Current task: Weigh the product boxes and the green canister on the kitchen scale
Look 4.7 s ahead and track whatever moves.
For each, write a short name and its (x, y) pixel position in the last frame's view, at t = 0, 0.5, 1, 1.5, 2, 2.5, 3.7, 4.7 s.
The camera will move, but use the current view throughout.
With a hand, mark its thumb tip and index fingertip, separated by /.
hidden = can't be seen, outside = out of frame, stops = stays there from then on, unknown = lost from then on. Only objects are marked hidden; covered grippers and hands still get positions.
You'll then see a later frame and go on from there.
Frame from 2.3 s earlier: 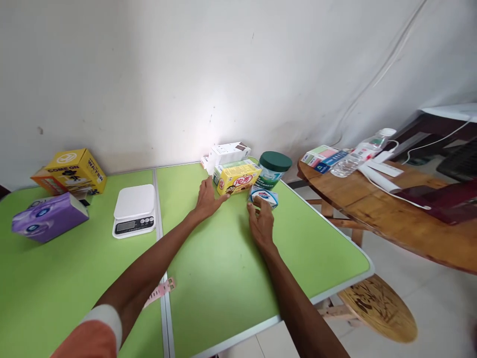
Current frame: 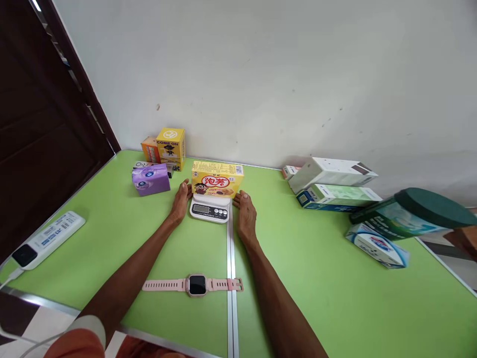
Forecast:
yellow snack box with red logo: (217, 179) (217, 179) (217, 179) (219, 179) (150, 195) (137, 192) (133, 185) (133, 185)
white and blue soap box: (377, 247) (377, 247) (377, 247) (377, 247) (377, 247) (377, 247) (377, 247) (279, 222)
right hand: (247, 194)/(237, 190) (246, 194)/(235, 191) (242, 197)/(244, 185) (232, 200)/(237, 185) (170, 214)/(176, 191) unknown

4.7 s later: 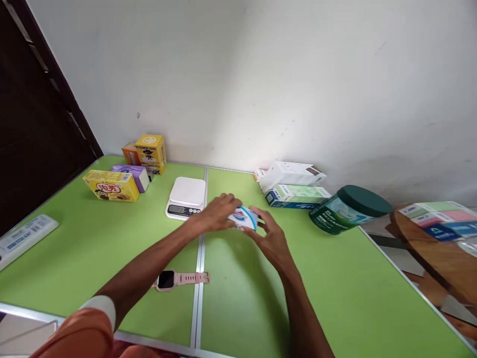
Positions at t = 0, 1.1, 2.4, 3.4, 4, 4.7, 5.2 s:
white and blue soap box: (244, 218) (184, 193) (184, 193) (148, 170) (137, 166) (128, 163) (128, 163)
green canister: (349, 210) (349, 210) (349, 210) (349, 210) (349, 210) (349, 210) (320, 211)
right hand: (240, 225)/(246, 208) (213, 197)/(215, 192) (209, 201)/(205, 199) (154, 187)/(159, 169) (187, 205)/(187, 193) unknown

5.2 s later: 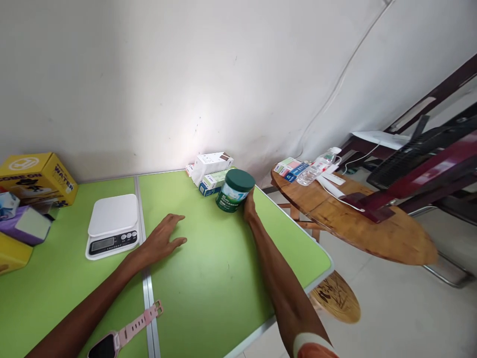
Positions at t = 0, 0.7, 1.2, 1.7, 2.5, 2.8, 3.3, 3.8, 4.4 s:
green canister: (235, 191) (140, 232) (67, 212) (78, 208) (93, 203) stops
pink smartwatch: (103, 348) (103, 348) (103, 348) (103, 348) outside (56, 346) outside (0, 346) (17, 311)
left hand: (185, 237)/(187, 218) (189, 239)/(171, 206) (119, 222)/(99, 196) (118, 222)/(98, 197) outside (85, 355)/(82, 345) outside/(75, 330) outside/(77, 280) outside/(81, 268)
right hand: (254, 182)/(237, 184) (196, 219)/(189, 220) (116, 205)/(125, 213) (117, 208)/(125, 210) (150, 213)/(149, 212) (152, 212)/(150, 212) (149, 213)/(147, 217) unknown

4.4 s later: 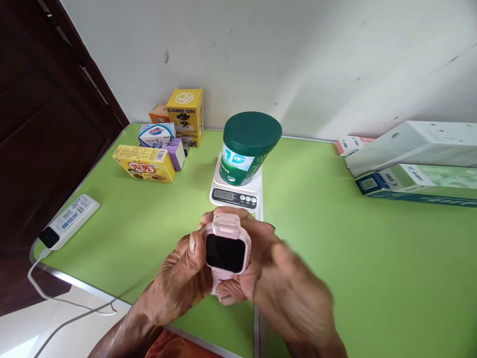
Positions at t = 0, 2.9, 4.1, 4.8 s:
pink smartwatch: (227, 252) outside (232, 265) (228, 245)
long pale green and white box: (431, 178) (431, 178) (431, 178) (403, 181)
blue toothpaste box: (419, 196) (419, 196) (419, 196) (392, 197)
right hand: (279, 234)/(228, 217) (259, 224)/(281, 196) outside outside/(449, 180)

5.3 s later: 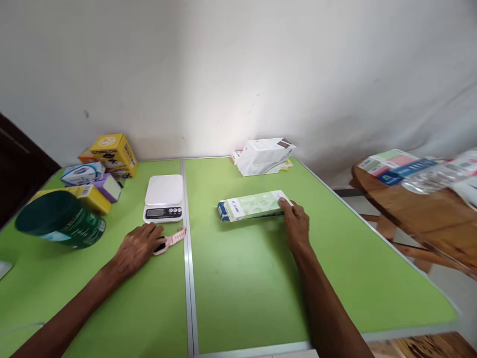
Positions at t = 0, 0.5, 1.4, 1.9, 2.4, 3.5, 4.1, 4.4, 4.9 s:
pink smartwatch: (159, 246) (164, 272) stops
long pale green and white box: (256, 205) (257, 205) (244, 195) (162, 189) (166, 190) (163, 178) (68, 168) (77, 172) (65, 173)
blue toothpaste box: (253, 215) (253, 215) (248, 214) (238, 211) stops
left hand: (164, 241)/(162, 239) (167, 274)/(174, 264) (217, 209)/(215, 188) (150, 199)/(144, 182) (133, 190)/(136, 184) (137, 184)/(132, 171) (36, 169)/(40, 163) (54, 174)/(61, 171) (24, 160)/(6, 145)
right hand: (280, 199)/(277, 200) (281, 199)/(276, 201) (272, 195)/(267, 190) (180, 185)/(181, 186) (193, 187)/(191, 190) (183, 178)/(192, 171) (85, 161)/(97, 161) (93, 166)/(102, 169) (119, 183)/(126, 172)

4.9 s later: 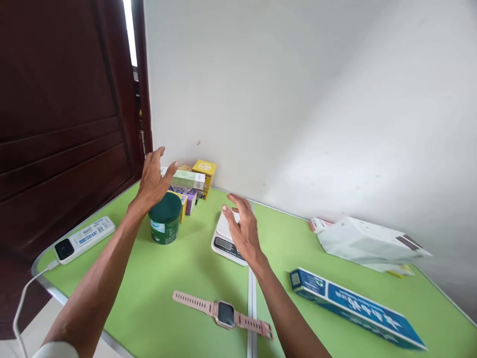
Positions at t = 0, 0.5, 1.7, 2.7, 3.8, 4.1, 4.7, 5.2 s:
blue toothpaste box: (356, 308) (356, 308) (268, 232) (236, 220) (238, 220) (240, 222) (225, 264) (155, 252)
left hand: (178, 164)/(168, 150) (321, 299)/(308, 253) (243, 233)/(240, 209) (208, 205)/(208, 205) (210, 204)/(211, 204) (211, 205)/(210, 204) (170, 251)/(174, 246) (126, 241)/(118, 239)
right hand: (226, 206)/(226, 196) (446, 335)/(439, 329) (307, 238)/(303, 235) (282, 241)/(272, 235) unknown

